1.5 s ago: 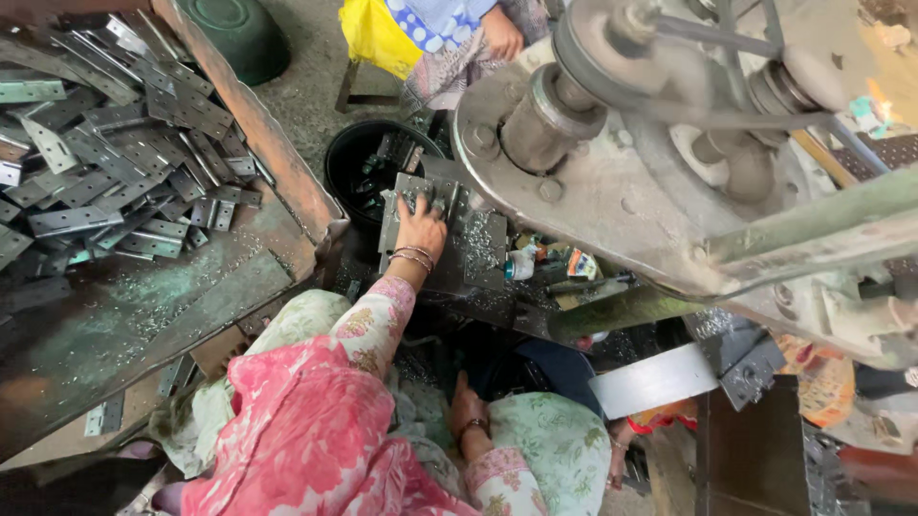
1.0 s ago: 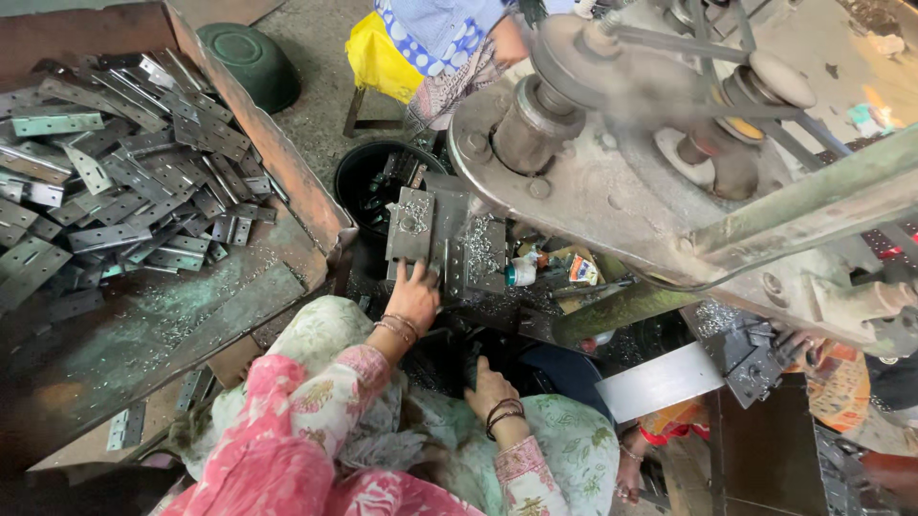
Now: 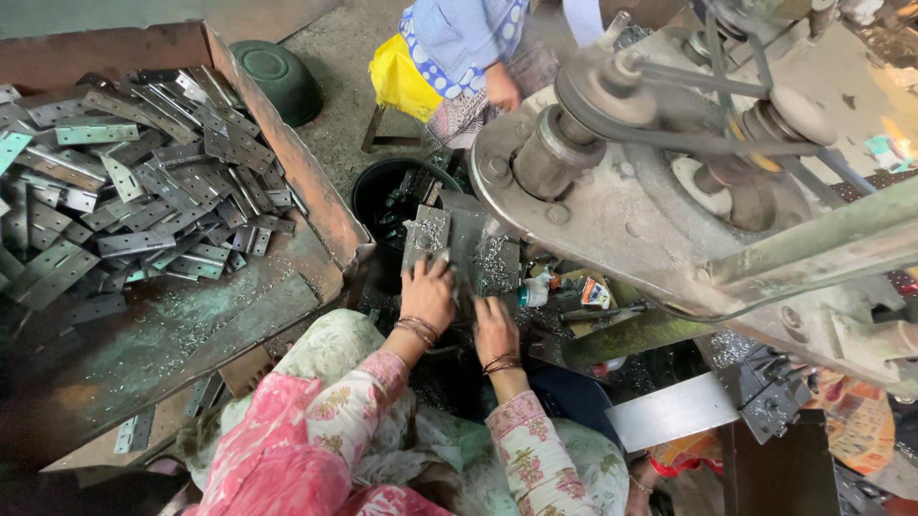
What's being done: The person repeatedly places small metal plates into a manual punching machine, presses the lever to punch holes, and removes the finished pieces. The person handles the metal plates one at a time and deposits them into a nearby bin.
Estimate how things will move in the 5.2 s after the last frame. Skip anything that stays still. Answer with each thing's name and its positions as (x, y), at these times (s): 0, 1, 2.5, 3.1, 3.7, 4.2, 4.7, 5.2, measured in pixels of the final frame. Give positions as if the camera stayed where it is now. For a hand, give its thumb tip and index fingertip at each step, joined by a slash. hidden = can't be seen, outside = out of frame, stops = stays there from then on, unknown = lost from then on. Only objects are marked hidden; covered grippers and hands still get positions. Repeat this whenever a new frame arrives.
steel hinge plate: (462, 287) (460, 273) (465, 243) (468, 231) stops
steel hinge plate: hidden hidden hidden hidden hidden (210, 276) (204, 282) (317, 232)
machine lever with dark grip: (492, 374) (483, 396) (476, 405) (475, 403) (503, 377) (528, 389) (524, 390) (490, 377)
left hand: (455, 289)/(454, 267) (459, 307)/(450, 303) (455, 272)/(450, 269) (465, 258)/(459, 253) (324, 266)/(319, 242) (246, 262)/(239, 248) (241, 268)/(242, 250) (318, 272)/(325, 241)
right hand: (480, 319)/(480, 293) (470, 425)/(491, 381) (463, 421)/(487, 393) (457, 422)/(485, 391) (508, 412)/(523, 372) (534, 427)/(544, 379) (532, 427)/(543, 382) (495, 411)/(511, 372)

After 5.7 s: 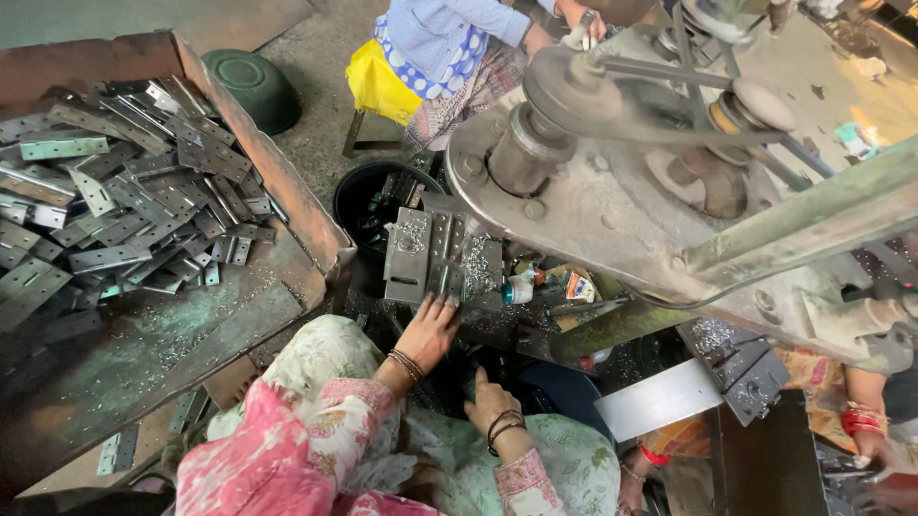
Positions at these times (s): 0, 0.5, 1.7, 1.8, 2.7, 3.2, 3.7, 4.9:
steel hinge plate: (443, 282) (445, 265) (447, 253) (448, 250) (451, 230) (446, 236) (443, 297) (444, 274)
machine lever with dark grip: (472, 378) (474, 384) (469, 403) (475, 391) (469, 403) (471, 391) (468, 385) (476, 376)
left hand: (450, 330)/(458, 310) (449, 311)/(449, 295) (442, 288)/(436, 282) (442, 282)/(436, 278) (446, 256)/(443, 250) (443, 266)/(441, 256) (429, 333)/(431, 315) (445, 308)/(437, 297)
right hand: (467, 407)/(482, 366) (468, 413)/(485, 373) (459, 420)/(477, 388) (462, 422)/(477, 388) (460, 424)/(478, 388) (463, 418)/(479, 389) (463, 408)/(480, 380) (465, 386)/(479, 351)

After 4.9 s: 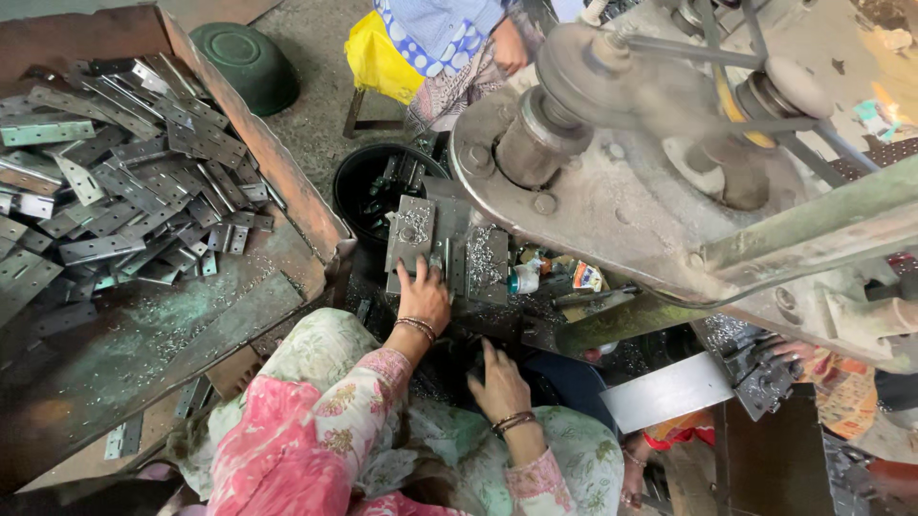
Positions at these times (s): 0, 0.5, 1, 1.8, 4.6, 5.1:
steel hinge plate: (448, 262) (445, 258) (449, 244) (449, 226) stops
machine lever with dark grip: (479, 365) (468, 394) (463, 393) (473, 385) (483, 405) (483, 405)
hooked metal wire rake: hidden hidden hidden hidden (789, 461) (463, 340)
left hand: (448, 297)/(440, 286) (444, 294)/(436, 284) (441, 279)/(436, 268) (444, 253)/(442, 243) (296, 313)/(287, 274) (298, 245)/(252, 205)
right hand: (468, 375)/(483, 340) (453, 409)/(475, 380) (454, 409)/(477, 377) (456, 411)/(478, 375) (783, 495)/(780, 476) (536, 414)/(527, 383)

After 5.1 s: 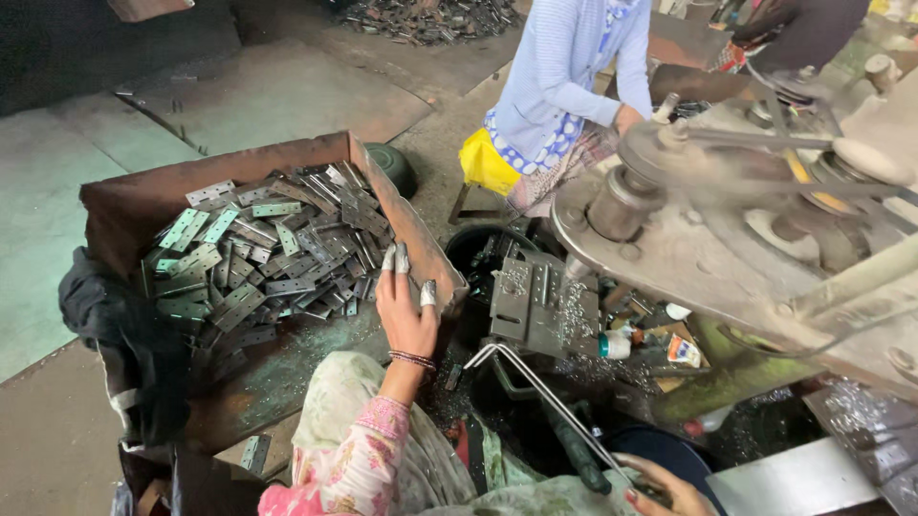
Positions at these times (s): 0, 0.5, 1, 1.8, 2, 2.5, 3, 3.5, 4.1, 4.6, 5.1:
hooked metal wire rake: (552, 401) (431, 265) (364, 196) (356, 258) (381, 285) (387, 314) (358, 232) (382, 297) (280, 241) (248, 262) (335, 320)
left hand: (425, 289)/(399, 255) (391, 288)/(354, 269) (437, 318)/(399, 290) (450, 313)/(423, 281) (466, 312)/(440, 278) (475, 317)/(450, 282) (452, 313)/(424, 283) (466, 307)/(440, 271) (431, 308)/(392, 279) (394, 311)/(351, 287) (423, 296)/(385, 266)
right hand: (630, 489)/(620, 456) (455, 308)/(456, 294) (384, 221)/(383, 204) (390, 301)/(386, 277) (405, 338)/(402, 310) (421, 352)/(418, 322) (381, 271)/(379, 247) (414, 349)/(412, 323) (324, 286)/(311, 255) (299, 302)/(278, 270) (374, 349)/(364, 316)

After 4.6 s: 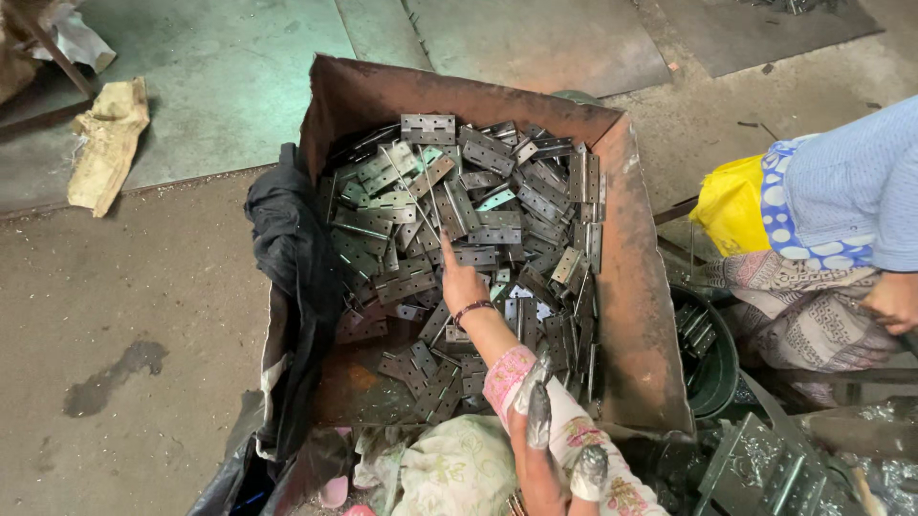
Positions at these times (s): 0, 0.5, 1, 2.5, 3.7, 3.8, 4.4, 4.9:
steel hinge plate: hidden hidden hidden (541, 364) (575, 374) (583, 425) (679, 462) (683, 465)
hooked metal wire rake: (423, 201) (476, 316) (498, 333) hidden hidden hidden hidden hidden
left hand: (594, 435)/(559, 373) (642, 442)/(619, 379) (600, 396)/(577, 343) (548, 370)/(550, 333) (570, 365)/(576, 321) (590, 409)/(597, 368) outside/(683, 501) (652, 493)/(662, 472)
right hand: (449, 270)/(447, 225) (499, 370)/(507, 330) (522, 413)/(537, 379) outside outside outside outside outside

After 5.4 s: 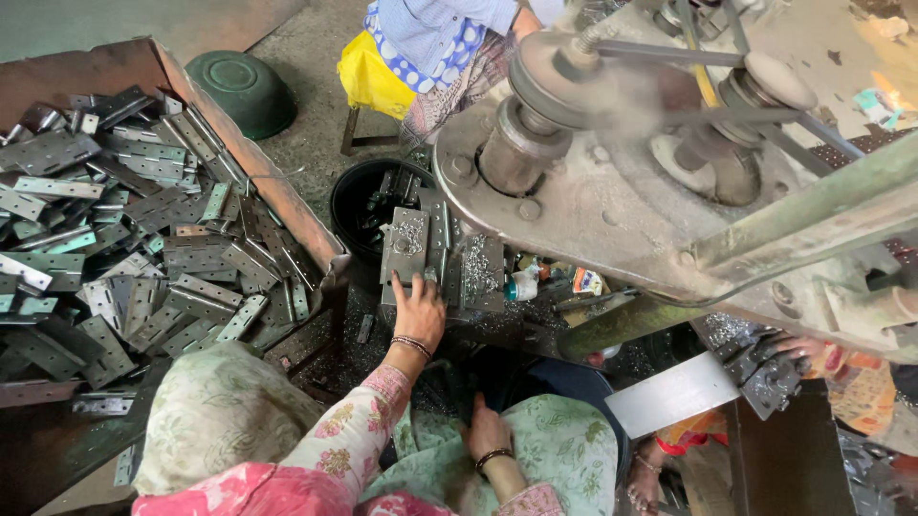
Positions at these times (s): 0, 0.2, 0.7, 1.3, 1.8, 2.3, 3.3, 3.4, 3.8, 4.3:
steel hinge plate: (442, 271) (445, 272) (446, 269) (445, 269) (446, 259) (447, 245) (446, 231) (445, 245) (442, 309) (468, 303)
left hand: (442, 308)/(434, 299) (445, 308)/(435, 303) (447, 312)/(439, 304) (447, 304)/(437, 303) (442, 294)/(438, 287) (442, 271)/(436, 268) (443, 257)/(438, 250) (441, 273)/(438, 261) (422, 345)/(425, 326) (442, 298)/(448, 286)
right hand: (460, 423)/(482, 390) (464, 417)/(481, 392) (465, 415)/(484, 389) (456, 418)/(478, 388) (462, 418)/(482, 394) (456, 420)/(480, 393) (461, 413)/(480, 388) (463, 409)/(481, 386) (460, 405)/(479, 385) (478, 317)/(489, 294)

